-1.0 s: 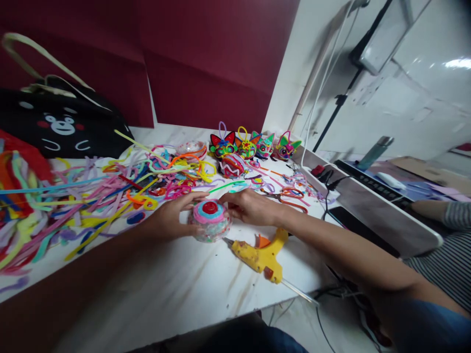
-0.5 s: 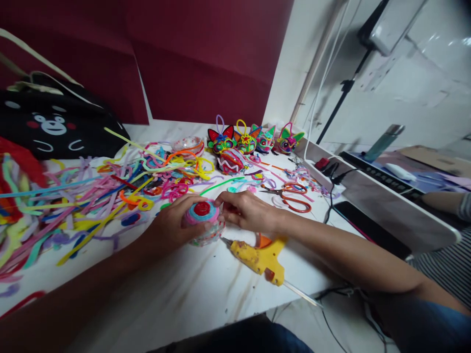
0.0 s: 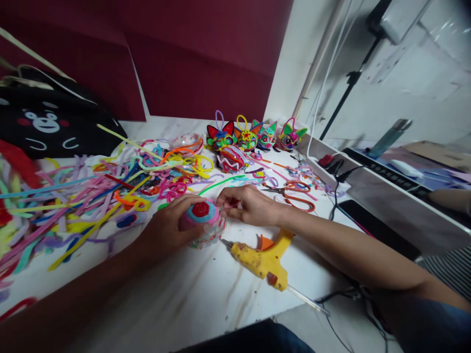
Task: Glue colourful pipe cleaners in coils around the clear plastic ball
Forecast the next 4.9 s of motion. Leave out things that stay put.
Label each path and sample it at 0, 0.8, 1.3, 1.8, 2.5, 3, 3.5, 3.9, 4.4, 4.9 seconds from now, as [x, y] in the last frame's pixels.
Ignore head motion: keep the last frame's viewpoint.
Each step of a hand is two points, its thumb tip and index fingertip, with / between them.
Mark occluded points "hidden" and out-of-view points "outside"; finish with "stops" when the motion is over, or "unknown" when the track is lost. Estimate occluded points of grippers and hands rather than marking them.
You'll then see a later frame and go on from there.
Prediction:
clear plastic ball with pipe cleaner coils: [202, 223] [204, 220] [200, 215] [203, 214] [196, 211] [202, 210] stops
pink pipe cleaner: [218, 213] [218, 211] [217, 206] [218, 201] [212, 202] [213, 199] [213, 199] [214, 199] [227, 207] [229, 208]
left hand: [208, 223]/[205, 204] [208, 241]/[209, 204] [200, 235]/[203, 196] [199, 230]/[205, 194] [196, 232]/[200, 192] [207, 211]/[213, 196] [208, 207]/[214, 197] [205, 209]/[211, 197] stops
right hand: [221, 214]/[217, 210] [218, 214]/[219, 204] [220, 211]/[222, 208] [216, 208]/[215, 199] [214, 209]/[213, 202] [215, 209]/[211, 202] [214, 206]/[212, 201] [216, 204]/[216, 199] [280, 265]/[255, 252] [277, 253]/[258, 248]

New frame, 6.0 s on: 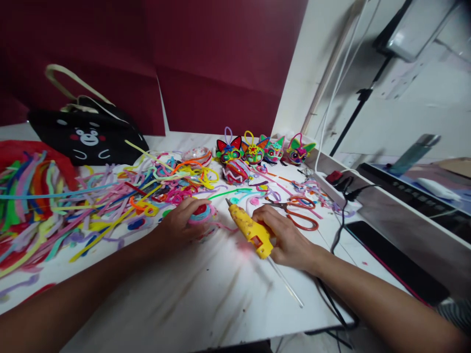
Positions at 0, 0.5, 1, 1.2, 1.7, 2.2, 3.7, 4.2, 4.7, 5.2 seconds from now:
clear plastic ball with pipe cleaner coils: [203, 219] [197, 217] [204, 227] stops
yellow hot glue gun: [251, 230] [266, 226] [266, 234] [260, 247] [253, 254] [251, 259] [253, 258] [253, 259] [249, 265] [253, 259]
pink pipe cleaner: [222, 227] [220, 224] [224, 245] [222, 251] [224, 243] [224, 250] [225, 245] [225, 244] [219, 266] [225, 244]
left hand: [208, 222]/[210, 205] [201, 217]/[205, 198] [204, 228]/[210, 204] [206, 229]/[212, 205] [209, 232]/[215, 207] stops
right hand: [253, 241]/[251, 227] [267, 239]/[264, 221] [269, 244]/[259, 231] [263, 257]/[252, 241] [259, 260]/[247, 247] [255, 265]/[242, 251] [256, 263]/[244, 250] [255, 266]/[244, 250] [255, 275]/[242, 256] [259, 265]/[248, 252]

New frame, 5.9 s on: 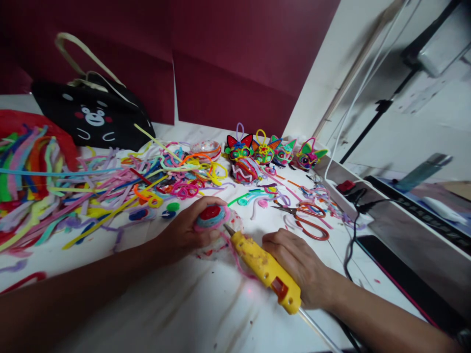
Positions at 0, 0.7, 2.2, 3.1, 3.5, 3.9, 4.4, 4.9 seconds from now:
yellow hot glue gun: [266, 271] [264, 273] [267, 267] [269, 267] [271, 260] [277, 245] [267, 243] [270, 252]
pink pipe cleaner: [235, 254] [230, 267] [234, 248] [235, 253] [236, 255] [236, 253] [236, 260] [226, 240]
left hand: [219, 231]/[223, 208] [221, 232]/[224, 210] [220, 231]/[223, 210] [221, 232]/[224, 211] [219, 235]/[223, 211] [218, 230]/[221, 208] [217, 239]/[223, 211] [221, 242]/[225, 215]
right hand: [276, 279]/[259, 261] [273, 284]/[256, 263] [273, 277]/[259, 258] [282, 279]/[262, 260] [279, 270]/[264, 253] [279, 251]/[272, 240] [283, 250]/[268, 238] [245, 242]/[239, 245]

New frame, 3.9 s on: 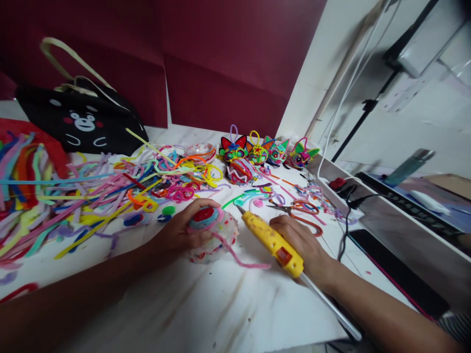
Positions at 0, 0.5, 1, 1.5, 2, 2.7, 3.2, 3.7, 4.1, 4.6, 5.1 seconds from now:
clear plastic ball with pipe cleaner coils: [210, 230] [211, 235] [211, 236] [213, 243] [214, 251] [214, 251] [205, 252] [205, 255] [206, 252] [199, 255] [205, 247]
yellow hot glue gun: [273, 243] [264, 242] [266, 252] stops
pink pipe cleaner: [233, 253] [232, 260] [222, 241] [227, 240] [229, 249] [227, 247] [221, 246] [218, 244] [217, 238] [215, 241] [220, 239]
left hand: [214, 232]/[216, 210] [213, 240]/[219, 213] [217, 243]/[220, 217] [215, 255]/[224, 227] [214, 266]/[225, 235] [220, 281]/[221, 242] [202, 274]/[220, 238] [210, 257]/[216, 241] [205, 258]/[216, 223] [200, 269]/[190, 224] [195, 268]/[201, 228]
right hand: [274, 249]/[267, 238] [279, 248]/[264, 237] [240, 242]/[234, 245] [234, 233]/[236, 235] [235, 243]/[238, 248] [234, 242]/[235, 245] [234, 248]/[231, 254] [223, 242]/[221, 244] [224, 238]/[215, 237] [222, 238]/[211, 238] [226, 240]/[218, 239]

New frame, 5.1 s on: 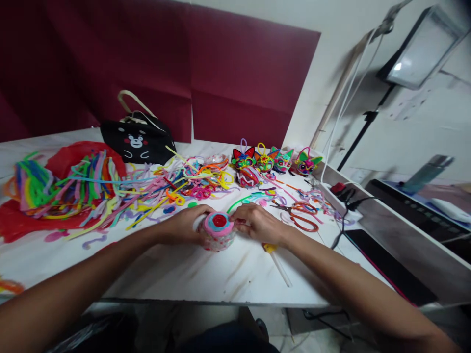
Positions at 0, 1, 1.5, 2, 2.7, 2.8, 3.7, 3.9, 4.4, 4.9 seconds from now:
clear plastic ball with pipe cleaner coils: [219, 230] [224, 228] [224, 229] [221, 224] stops
yellow hot glue gun: [269, 247] [269, 247] [269, 247] [266, 235] [267, 231] [271, 234] [248, 256] [249, 257] [253, 251] [253, 254]
pink pipe cleaner: [230, 226] [230, 228] [230, 227] [227, 219] [223, 211] stops
left hand: [212, 243]/[216, 217] [222, 235]/[225, 223] [227, 231]/[225, 221] [225, 226]/[221, 210] [222, 221]/[219, 205] stops
right hand: [235, 227]/[228, 226] [236, 225]/[233, 228] [238, 221]/[235, 218] [269, 242]/[265, 232] [274, 240]/[268, 227] [271, 238]/[267, 228] [254, 248]/[250, 245] [255, 247]/[251, 243] [257, 247]/[254, 240] [258, 250]/[254, 242]

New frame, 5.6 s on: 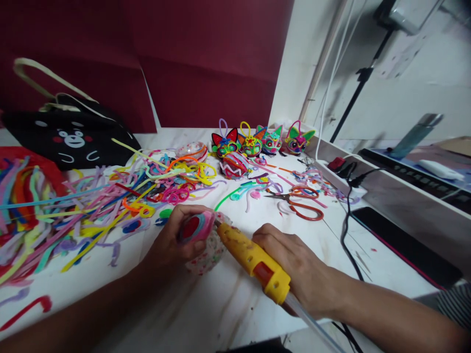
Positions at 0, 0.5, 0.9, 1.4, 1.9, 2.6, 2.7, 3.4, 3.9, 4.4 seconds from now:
yellow hot glue gun: [253, 262] [253, 266] [254, 269] [254, 270] [254, 274] [255, 273] [255, 275] [254, 275] [255, 266] [254, 281]
right hand: [260, 272]/[255, 263] [257, 277]/[252, 265] [259, 277]/[252, 266] [257, 278]/[249, 268] [258, 284]/[249, 271] [259, 280]/[251, 269] [258, 280]/[251, 271] [259, 282]/[251, 271] [261, 274]/[252, 262] [258, 293]/[249, 277]

